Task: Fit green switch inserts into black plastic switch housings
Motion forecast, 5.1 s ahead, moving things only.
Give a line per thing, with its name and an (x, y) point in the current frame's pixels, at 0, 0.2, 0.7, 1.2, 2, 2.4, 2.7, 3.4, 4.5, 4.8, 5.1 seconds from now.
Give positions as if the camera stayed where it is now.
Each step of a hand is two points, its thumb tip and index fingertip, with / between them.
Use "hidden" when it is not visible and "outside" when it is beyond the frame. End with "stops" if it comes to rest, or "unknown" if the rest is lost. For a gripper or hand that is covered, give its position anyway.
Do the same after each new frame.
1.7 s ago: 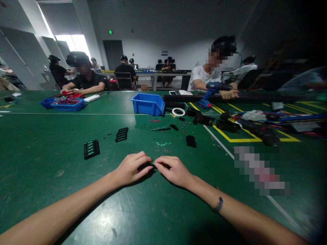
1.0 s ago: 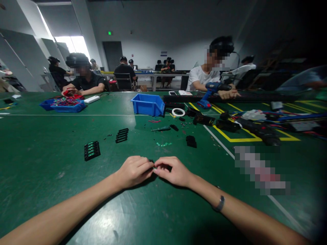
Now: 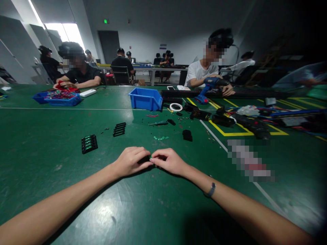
small green switch insert: (151, 158) (151, 158) (152, 159) (153, 161) (151, 158) (151, 159) (152, 154) (151, 158) (149, 157) (149, 156) (153, 150)
left hand: (151, 165)/(150, 157) (152, 164)/(152, 158) (151, 162)/(148, 159) (153, 168)/(151, 158) (151, 164)/(149, 158) (151, 165)/(149, 159) (147, 153)/(146, 157) (151, 156)/(147, 163) (151, 165)/(150, 157) (151, 163)/(150, 156) (148, 160)/(151, 149)
right hand: (151, 161)/(152, 163) (152, 160)/(153, 165) (152, 159)/(152, 163) (152, 156)/(155, 162) (151, 161)/(151, 158) (151, 160)/(151, 159) (153, 156)/(153, 154) (151, 164)/(149, 155) (150, 162)/(147, 156) (150, 161)/(147, 156) (152, 155)/(151, 149)

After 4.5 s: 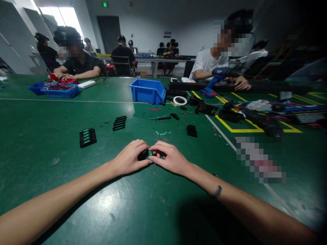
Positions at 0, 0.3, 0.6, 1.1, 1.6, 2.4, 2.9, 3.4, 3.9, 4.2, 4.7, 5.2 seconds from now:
small green switch insert: (150, 153) (151, 152) (155, 146) (153, 152) (153, 153) (155, 152) (154, 153) (154, 154) (154, 154) (154, 153) stops
black plastic switch housing: (144, 154) (144, 154) (149, 149) (147, 154) (146, 151) (151, 155) (151, 154) (151, 154) (151, 154) (151, 153) (153, 152) (154, 152)
left hand: (153, 162)/(152, 153) (153, 160)/(152, 151) (150, 156)/(153, 144) (148, 159)/(149, 153) (149, 152)/(149, 152) (152, 152)/(156, 153) (152, 153)/(156, 154) (152, 153)/(156, 153) (153, 154)/(157, 155) (154, 152)/(155, 153) (153, 152)/(149, 155) (153, 154)/(149, 155)
right hand: (152, 158)/(149, 152) (152, 157)/(149, 152) (154, 151)/(153, 145) (153, 157)/(150, 151) (153, 159)/(150, 151) (155, 158)/(152, 149) (154, 159)/(151, 149) (155, 160)/(152, 149) (155, 161)/(152, 150) (154, 158)/(152, 149) stops

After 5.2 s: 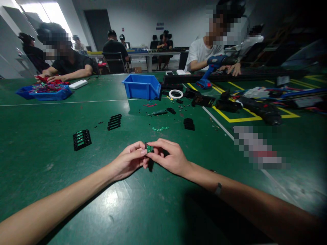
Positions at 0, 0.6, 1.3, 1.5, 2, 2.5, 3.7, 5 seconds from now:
left hand: (148, 151)/(145, 152) (150, 154)/(145, 152) (150, 152)/(145, 153) (150, 152)/(145, 152) (150, 151)/(145, 152) (150, 150)/(145, 152) (150, 148)/(150, 151) (149, 150)/(154, 154)

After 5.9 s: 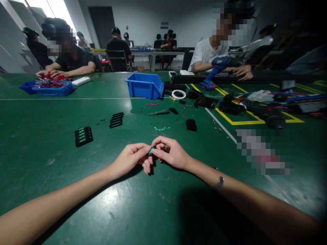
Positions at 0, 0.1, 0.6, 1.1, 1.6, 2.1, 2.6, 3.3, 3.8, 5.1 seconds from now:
right hand: (152, 151)/(152, 149) (152, 152)/(152, 149) (151, 154)/(153, 150) (151, 155)/(148, 158) (150, 157)/(142, 151) (150, 157)/(143, 153) (150, 158)/(143, 155) stops

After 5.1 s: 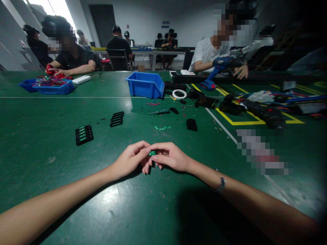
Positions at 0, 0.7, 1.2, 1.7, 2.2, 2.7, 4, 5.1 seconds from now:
left hand: (151, 149)/(153, 153) (152, 149)/(154, 154) (152, 151)/(152, 155) (153, 151)/(152, 155) (153, 151)/(152, 155) (152, 150)/(152, 154) (150, 145)/(156, 145) (151, 145)/(155, 147)
right hand: (152, 159)/(143, 153) (151, 159)/(144, 154) (150, 160)/(141, 156) (150, 160)/(140, 157) (149, 160)/(140, 156) (150, 159)/(141, 156) (153, 145)/(145, 146) (153, 146)/(145, 147)

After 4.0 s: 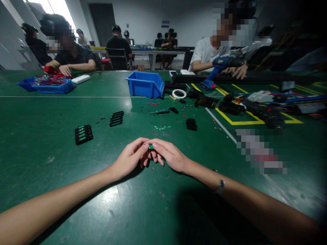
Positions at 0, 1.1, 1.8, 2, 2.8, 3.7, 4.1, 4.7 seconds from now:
left hand: (150, 144)/(156, 145) (151, 145)/(155, 147) (150, 144)/(154, 148) (150, 144)/(153, 148) (150, 147)/(153, 151) stops
right hand: (153, 144)/(145, 146) (153, 146)/(145, 147) (153, 146)/(145, 148) (153, 146)/(146, 150) (151, 148)/(149, 154) (150, 153)/(145, 152) (150, 157)/(145, 153) (150, 158)/(143, 154)

